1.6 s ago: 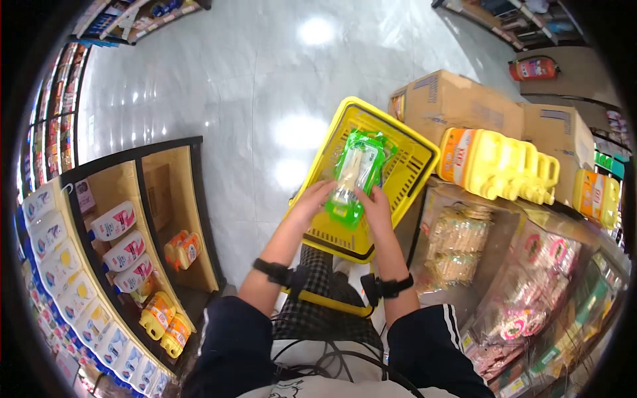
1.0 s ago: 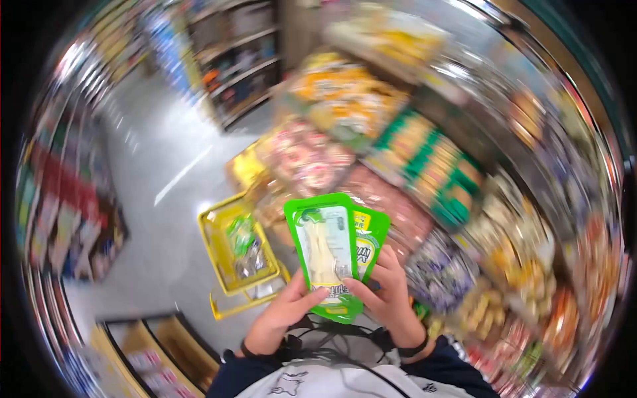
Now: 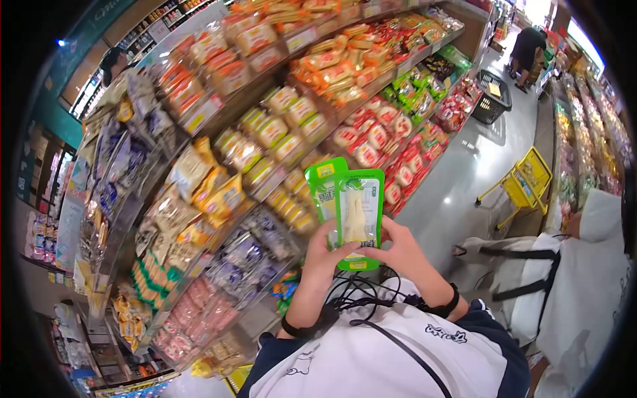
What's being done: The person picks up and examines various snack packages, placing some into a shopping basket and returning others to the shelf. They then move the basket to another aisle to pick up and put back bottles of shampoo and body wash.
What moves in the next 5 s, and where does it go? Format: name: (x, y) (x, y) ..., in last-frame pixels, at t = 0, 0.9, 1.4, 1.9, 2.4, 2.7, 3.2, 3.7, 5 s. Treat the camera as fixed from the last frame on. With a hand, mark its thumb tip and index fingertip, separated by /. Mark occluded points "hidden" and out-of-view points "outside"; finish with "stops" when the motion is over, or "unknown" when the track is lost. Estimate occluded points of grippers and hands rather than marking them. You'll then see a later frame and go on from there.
green snack pouch with white label: (359, 217) (476, 88) (475, 65) (473, 59) (462, 53) (468, 35) hidden hidden hidden
green snack pouch: (324, 191) (425, 87) (432, 75) (452, 59) (452, 57) (464, 61) (465, 61) (457, 56) hidden
left hand: (358, 245)/(348, 221) (438, 103)/(434, 95) (439, 82)/(436, 78) (460, 66)/(458, 63) (458, 62)/(455, 59) (465, 60)/(467, 59) (458, 58)/(456, 57) (458, 65)/(453, 66) (435, 359)/(432, 358)
right hand: (360, 250)/(365, 224) (479, 108)/(481, 104) (479, 76)/(480, 74) (478, 65)/(478, 67) (465, 66)/(469, 62) (468, 58)/(460, 58) (477, 65)/(474, 67) (462, 57)/(461, 59) (403, 261)/(392, 267)

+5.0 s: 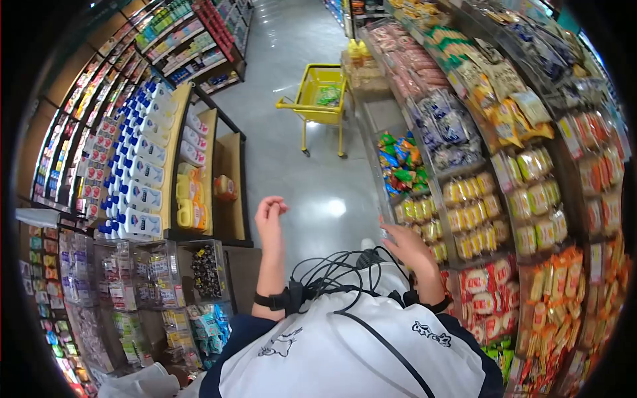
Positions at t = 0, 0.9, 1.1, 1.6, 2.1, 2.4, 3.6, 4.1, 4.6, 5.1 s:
bunch of green snack pouches: (327, 96) (327, 96) (327, 96) (329, 93) (326, 101) (324, 100) (346, 71) (423, 145) (423, 299) (437, 365)
small orange snack packet: hidden hidden hidden hidden hidden hidden (374, 56) (416, 165) (439, 316) outside
left hand: (278, 203)/(283, 201) (305, 76)/(306, 74) (308, 56)/(310, 55) (321, 89)/(317, 90) (322, 95)/(318, 100) (319, 92)/(316, 96) (360, 34)/(380, 34) (404, 122)/(429, 126) (413, 297)/(430, 311) (440, 380)/(444, 380)
right hand: (386, 240)/(387, 228) (361, 92)/(364, 90) (341, 77)/(343, 77) (328, 92)/(336, 91) (322, 93)/(330, 91) (319, 90)/(325, 92) (362, 44)/(376, 38) (412, 117)/(433, 136) (415, 303)/(427, 321) outside

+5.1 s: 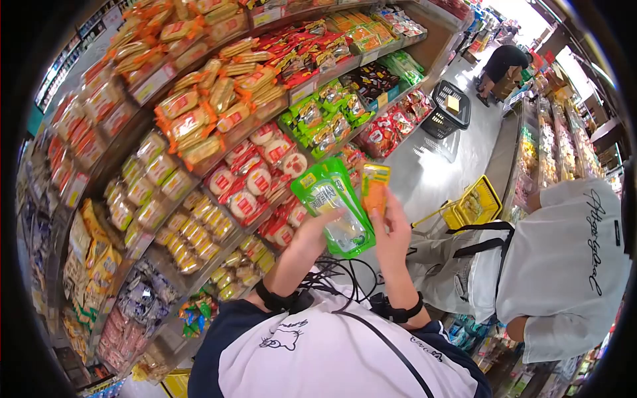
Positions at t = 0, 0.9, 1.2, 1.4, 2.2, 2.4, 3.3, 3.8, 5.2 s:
bunch of green snack pouches: (333, 208) (377, 77) (390, 71) (394, 73) (407, 61) (411, 63) (419, 71) (418, 64) (412, 66)
small orange snack packet: (375, 189) (422, 67) (406, 40) (387, 27) (376, 33) stops
left hand: (342, 212)/(341, 200) (379, 87)/(371, 85) (392, 76)/(381, 76) (395, 77)/(384, 76) (408, 64)/(401, 63) (415, 64)/(407, 63) (421, 70)/(413, 69) (420, 64)/(411, 63) (418, 65)/(408, 62)
right hand: (377, 212)/(389, 188) (431, 66)/(433, 62) (418, 37)/(417, 34) (400, 28)/(397, 23) (415, 68)/(410, 63) (415, 75)/(414, 66) (421, 62)/(417, 65) (425, 63)/(421, 61) (422, 54)/(418, 52)

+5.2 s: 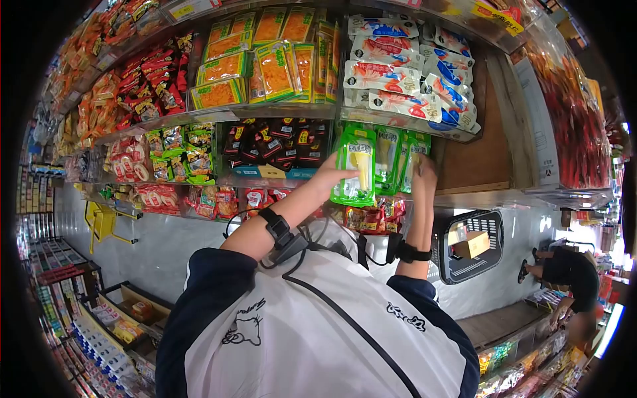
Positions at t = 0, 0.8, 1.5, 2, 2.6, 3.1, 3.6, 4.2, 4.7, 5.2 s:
bunch of green snack pouches: (355, 165) (357, 165) (349, 155) (342, 155) (342, 155) hidden hidden hidden hidden hidden
left hand: (358, 173)/(358, 154) (355, 180)/(357, 157) (326, 154)/(329, 136) (184, 147)/(193, 134) (97, 245)/(97, 238) (98, 272)/(98, 270) (70, 244)/(72, 243) (69, 262)/(69, 262) (70, 260)/(70, 260) (89, 225)/(93, 226)
right hand: (418, 161)/(420, 153) (408, 153)/(413, 148) (358, 146)/(363, 132) (308, 180)/(312, 167) (128, 224)/(127, 213) (113, 225)/(112, 217) (92, 207)/(93, 202) (96, 221)/(97, 216) (84, 228)/(85, 227) (102, 220)/(105, 220)

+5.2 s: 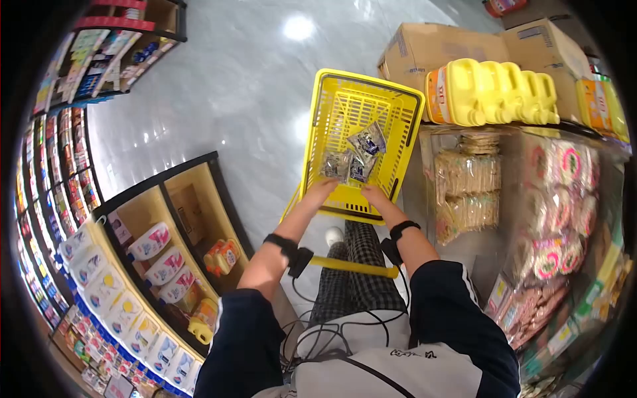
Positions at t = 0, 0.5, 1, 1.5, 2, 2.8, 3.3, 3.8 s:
purple and white snack bag: (335, 165) (342, 157) (349, 164) outside outside (487, 391) hidden hidden
left hand: (337, 183)/(336, 180) (343, 169)/(333, 162) (328, 171)/(342, 176) outside outside outside (453, 388)/(468, 365) (339, 168)/(341, 167)
right hand: (359, 192)/(360, 191) (344, 171)/(347, 171) (348, 177)/(358, 183) outside outside (494, 392)/(498, 388) (439, 337)/(442, 327) (363, 157)/(364, 159)

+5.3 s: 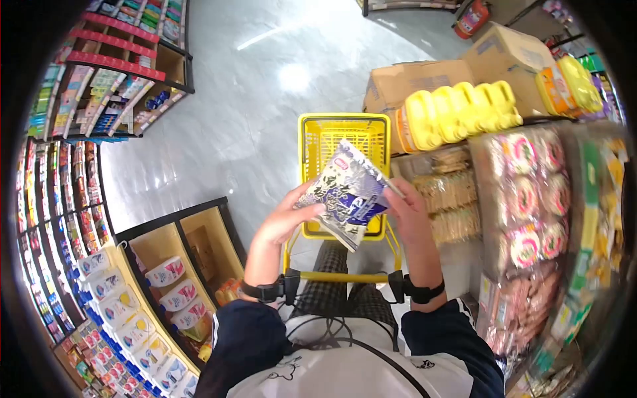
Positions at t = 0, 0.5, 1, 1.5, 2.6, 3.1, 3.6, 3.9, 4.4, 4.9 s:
purple and white snack bag: (348, 194) outside (485, 387) (504, 370) hidden hidden hidden hidden hidden outside
purple and white snack bag: (352, 196) (352, 196) (352, 196) (352, 196) (352, 196) (352, 196) (341, 191) (325, 146) (544, 338) outside
left hand: (321, 201)/(322, 179) outside outside outside (419, 326)/(431, 311) (315, 231)/(316, 231) (319, 227)/(319, 227) (304, 178)/(305, 176) (502, 357)/(519, 338) outside
right hand: (387, 191)/(380, 185) outside outside/(485, 392) (501, 389)/(502, 377) (477, 341)/(474, 335) (354, 210)/(359, 207) (345, 193)/(353, 194) (340, 146)/(341, 145) (547, 373)/(561, 347) outside

